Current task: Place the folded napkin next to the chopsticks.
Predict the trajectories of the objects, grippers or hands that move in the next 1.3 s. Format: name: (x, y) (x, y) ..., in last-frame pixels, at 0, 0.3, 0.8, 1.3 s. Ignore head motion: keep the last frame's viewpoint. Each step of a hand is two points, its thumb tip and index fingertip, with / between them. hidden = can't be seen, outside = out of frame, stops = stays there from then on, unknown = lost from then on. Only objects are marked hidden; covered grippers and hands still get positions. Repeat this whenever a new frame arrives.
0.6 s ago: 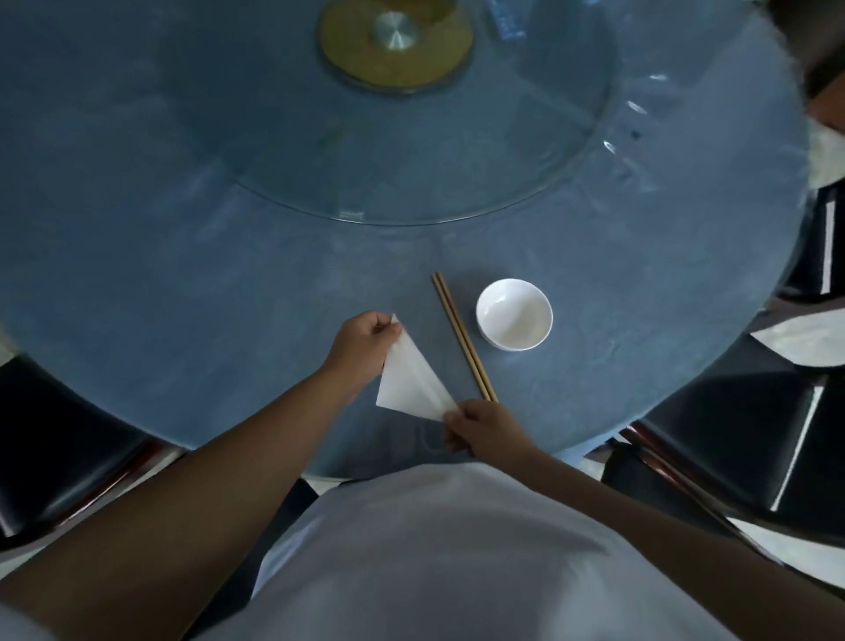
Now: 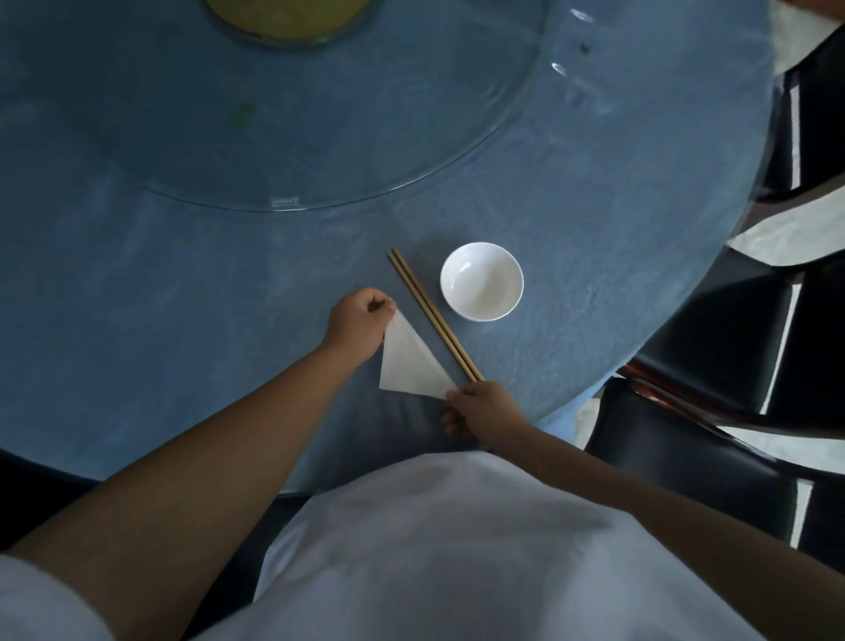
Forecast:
left hand: (391, 302)/(392, 311) (391, 295)/(392, 304) (398, 344)/(395, 304) (407, 366)/(402, 302)
right hand: (448, 396)/(448, 417) (446, 390)/(446, 411) (463, 413)/(457, 397) (466, 425)/(456, 411)

